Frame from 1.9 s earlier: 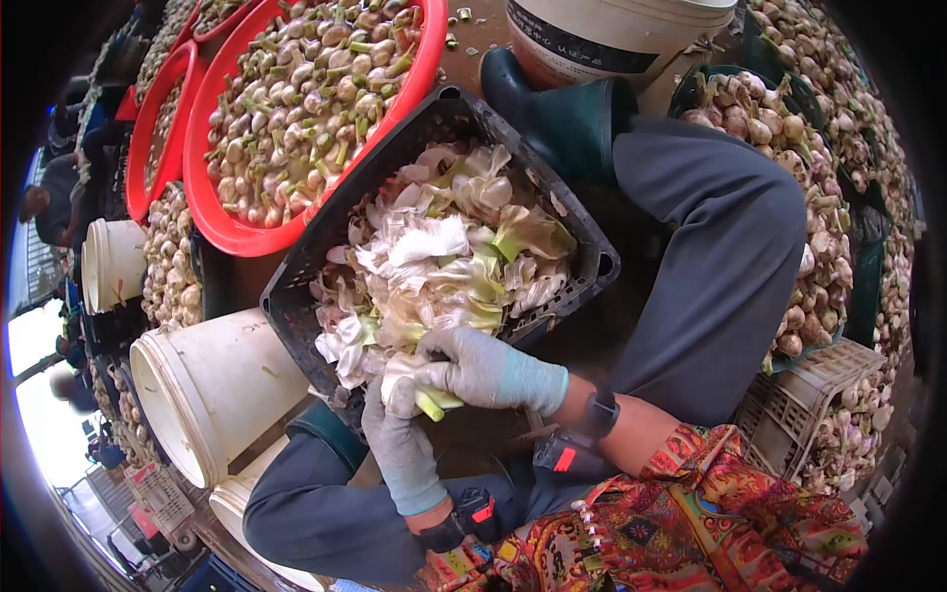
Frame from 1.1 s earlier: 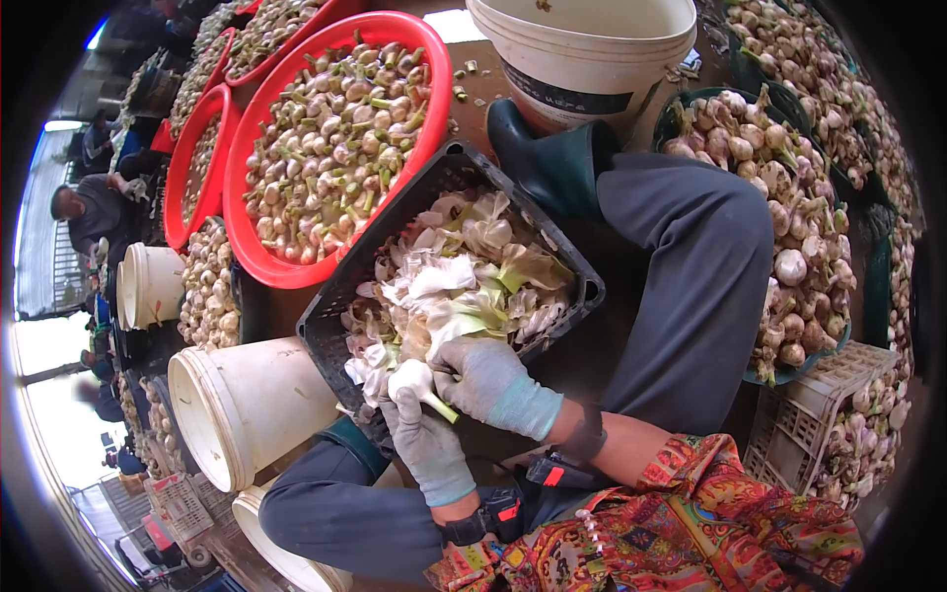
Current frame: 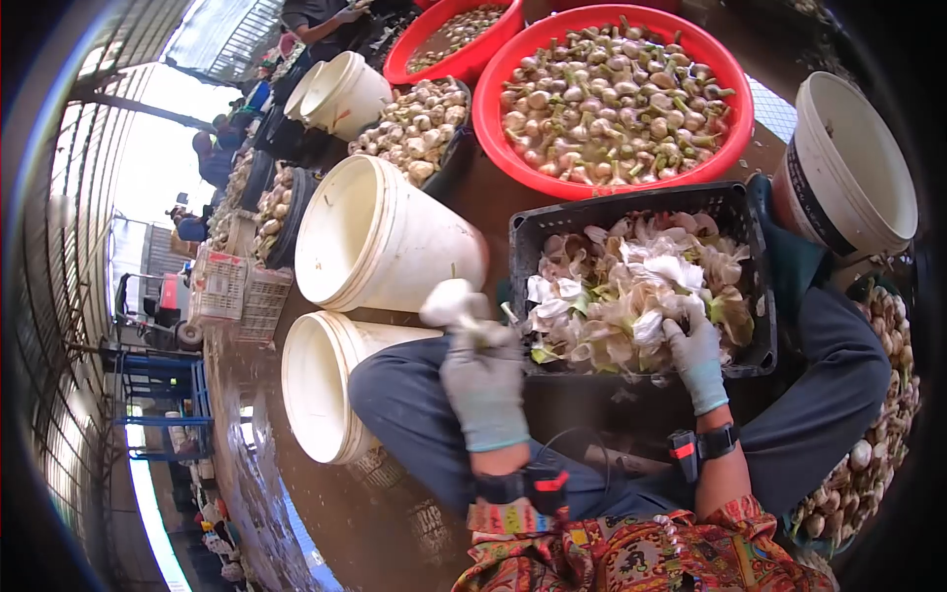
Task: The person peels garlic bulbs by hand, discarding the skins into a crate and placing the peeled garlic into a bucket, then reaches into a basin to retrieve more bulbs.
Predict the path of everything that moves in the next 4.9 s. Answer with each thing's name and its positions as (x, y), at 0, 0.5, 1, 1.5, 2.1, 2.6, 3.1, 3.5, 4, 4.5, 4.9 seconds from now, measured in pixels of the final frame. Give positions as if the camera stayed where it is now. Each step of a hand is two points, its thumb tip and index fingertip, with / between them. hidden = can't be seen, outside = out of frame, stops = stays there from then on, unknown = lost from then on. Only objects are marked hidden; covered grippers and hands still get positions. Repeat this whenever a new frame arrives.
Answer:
garlic bulb with green stem: hidden hidden (600, 112) (628, 303) (610, 342) (615, 345) (618, 350) (642, 348) (622, 337) (620, 320) (642, 316)
left hand: (452, 321)/(458, 301) (576, 108)/(578, 111) (597, 128)/(591, 119) (597, 292)/(621, 294) (590, 329)/(609, 328) (594, 330)/(610, 333) (590, 333)/(608, 336) (627, 334)/(634, 317) (598, 329)/(610, 321) (584, 324)/(604, 309) (616, 322)/(624, 307)
right hand: (660, 321)/(663, 312) (664, 319)/(667, 319) (671, 305)/(668, 311) (655, 343)/(655, 312) (669, 342)/(658, 329) (636, 369)/(636, 353) (646, 363)/(652, 350) (668, 329)/(649, 341) (652, 325)/(657, 327) (641, 347)/(644, 343) (665, 331)/(667, 332)

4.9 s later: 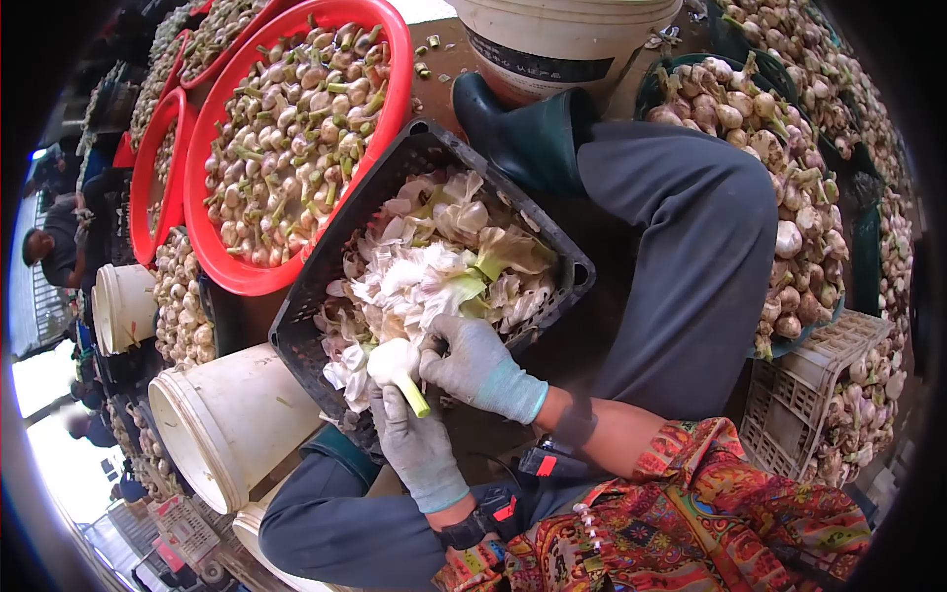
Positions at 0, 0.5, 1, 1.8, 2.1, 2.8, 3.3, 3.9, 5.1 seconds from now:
garlic bulb with green stem: (395, 364) (379, 382) (396, 385) (383, 386) (289, 451) hidden hidden hidden hidden
garlic bulb with green stem: hidden hidden hidden hidden hidden hidden (262, 206) (393, 407) (407, 412)
left hand: (374, 395)/(379, 365) (370, 400)/(367, 377) (396, 404)/(387, 382) (382, 405)/(391, 383) (306, 464)/(297, 445) (264, 192)/(266, 181) (264, 192)/(265, 192) (365, 408)/(382, 394) (395, 405)/(393, 385)
right hand: (427, 360)/(434, 354) (405, 379)/(410, 366) (412, 368)/(415, 357) (423, 313)/(433, 305) (425, 329)/(428, 325) (421, 331)/(426, 329) (419, 327)/(406, 311) (420, 416)/(411, 392) (427, 406)/(428, 389)

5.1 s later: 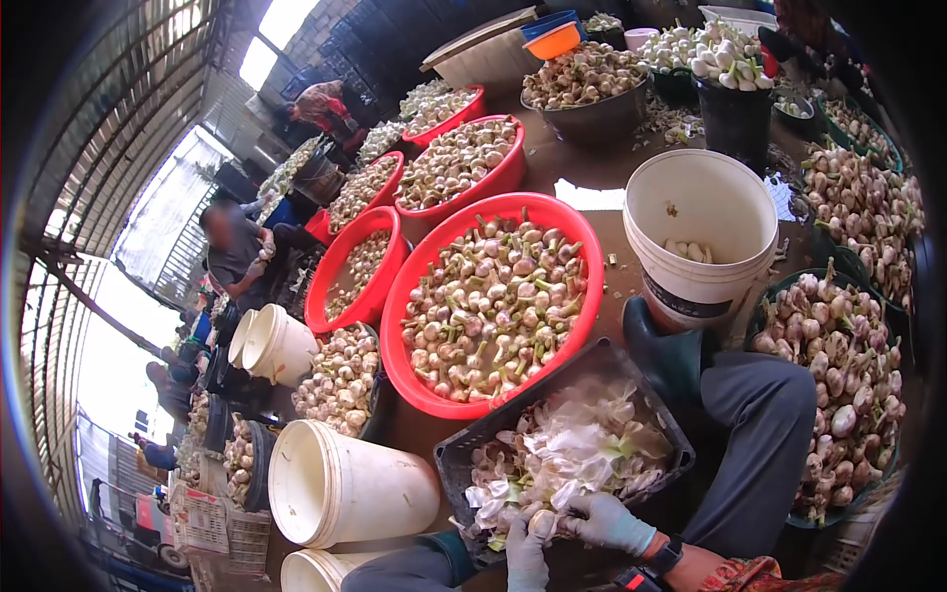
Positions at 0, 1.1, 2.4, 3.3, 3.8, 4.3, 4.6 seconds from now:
garlic bulb with green stem: (543, 524) (541, 525) (527, 518) (550, 514) (527, 513) (543, 504) (543, 504)
left hand: (539, 515)/(540, 504) (541, 523)/(541, 510) (522, 525)/(524, 509) (551, 524)/(546, 506) (512, 525)/(517, 502) (535, 510)/(532, 497) (527, 512)/(532, 497)
right hand: (560, 522)/(562, 514) (554, 527)/(562, 523) (571, 475)/(577, 461) (562, 492)/(569, 489) (575, 494)/(576, 483) (557, 505)/(563, 498) (562, 498)/(566, 495)

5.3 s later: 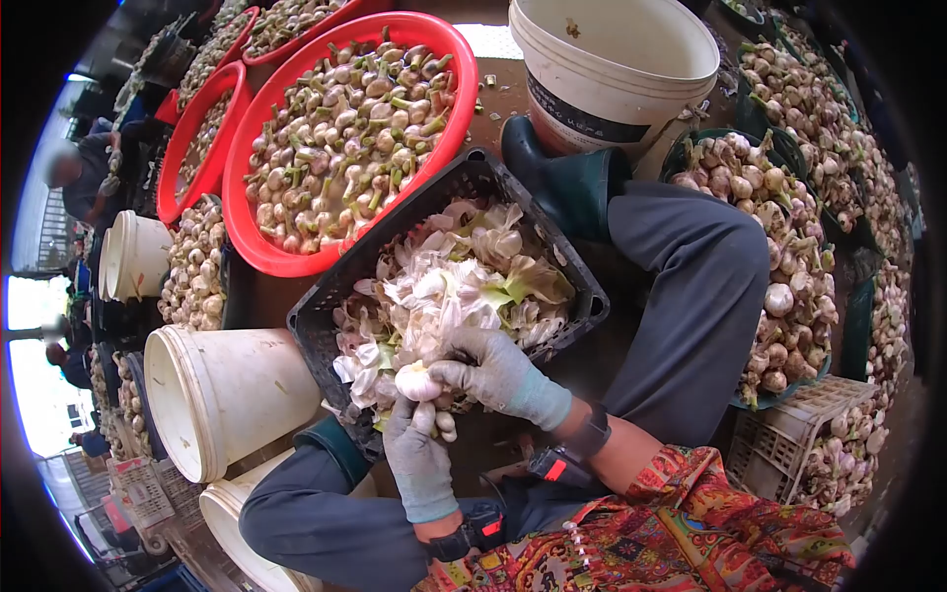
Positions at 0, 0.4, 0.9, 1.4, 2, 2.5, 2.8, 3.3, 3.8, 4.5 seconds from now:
garlic bulb with green stem: (417, 382) (447, 349) (430, 341) (286, 416) hidden hidden hidden hidden hidden hidden
garlic bulb with green stem: hidden hidden hidden hidden hidden hidden (302, 184) (395, 369) (406, 401) (423, 392)
left hand: (421, 401)/(422, 380) (434, 381)/(442, 379) (436, 383)/(440, 371) (301, 468)/(305, 458) (222, 234)/(225, 231) (326, 176)/(313, 161) (286, 178)/(300, 174) (366, 370)/(389, 355) (376, 403)/(397, 387) (392, 393)/(417, 378)
right hand: (437, 374)/(437, 361) (437, 358)/(436, 331) (440, 333)/(440, 316) (446, 345)/(446, 340) (445, 351)/(438, 330) (455, 289)/(448, 280) (448, 308)/(446, 290) (430, 377)/(413, 349) (445, 391)/(433, 386) (445, 399)/(448, 375)

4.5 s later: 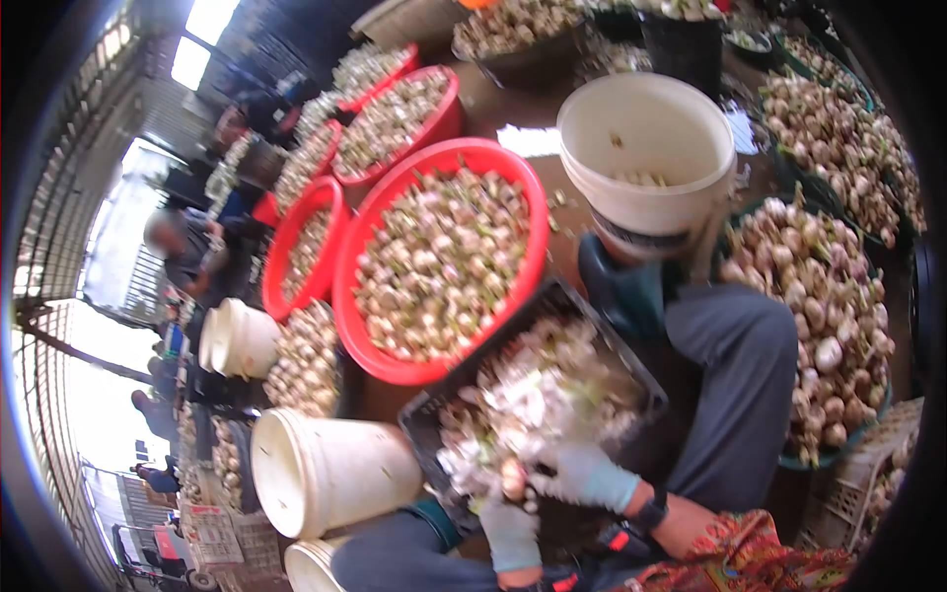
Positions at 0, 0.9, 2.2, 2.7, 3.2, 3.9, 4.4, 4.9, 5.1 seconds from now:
garlic bulb with green stem: (512, 477) (517, 477) (510, 464) (490, 478) (508, 467) (493, 471) (290, 556) hidden hidden
left hand: (486, 478)/(508, 467) (522, 480)/(514, 462) (512, 472)/(497, 457) (474, 484)/(485, 464) (506, 474)/(497, 460) (496, 483)/(500, 468) (283, 566)/(279, 536) (426, 323)/(415, 307) (444, 324)/(431, 312)
right hand: (528, 480)/(531, 463) (534, 460)/(531, 463) (528, 458)/(534, 448) (545, 418)/(549, 405) (532, 457)/(536, 449) (558, 425)/(564, 421) (537, 438)/(541, 431) (535, 436)/(540, 436) (525, 419)/(528, 425)

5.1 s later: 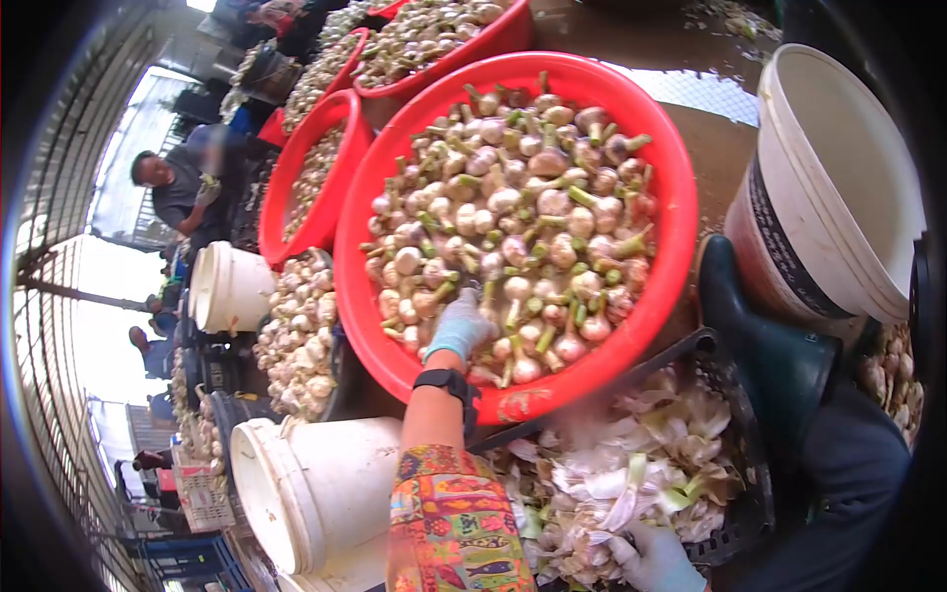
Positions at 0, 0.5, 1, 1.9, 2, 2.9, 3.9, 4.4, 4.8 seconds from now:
garlic bulb with green stem: hidden (508, 537) outside outside outside outside outside outside outside
left hand: (495, 326)/(475, 301) (526, 559)/(560, 543) outside outside outside/(579, 590) outside outside outside outside/(558, 584)
right hand: (614, 544)/(612, 542) outside/(636, 555) outside outside outside (611, 580)/(631, 556) (622, 585)/(630, 569) outside outside

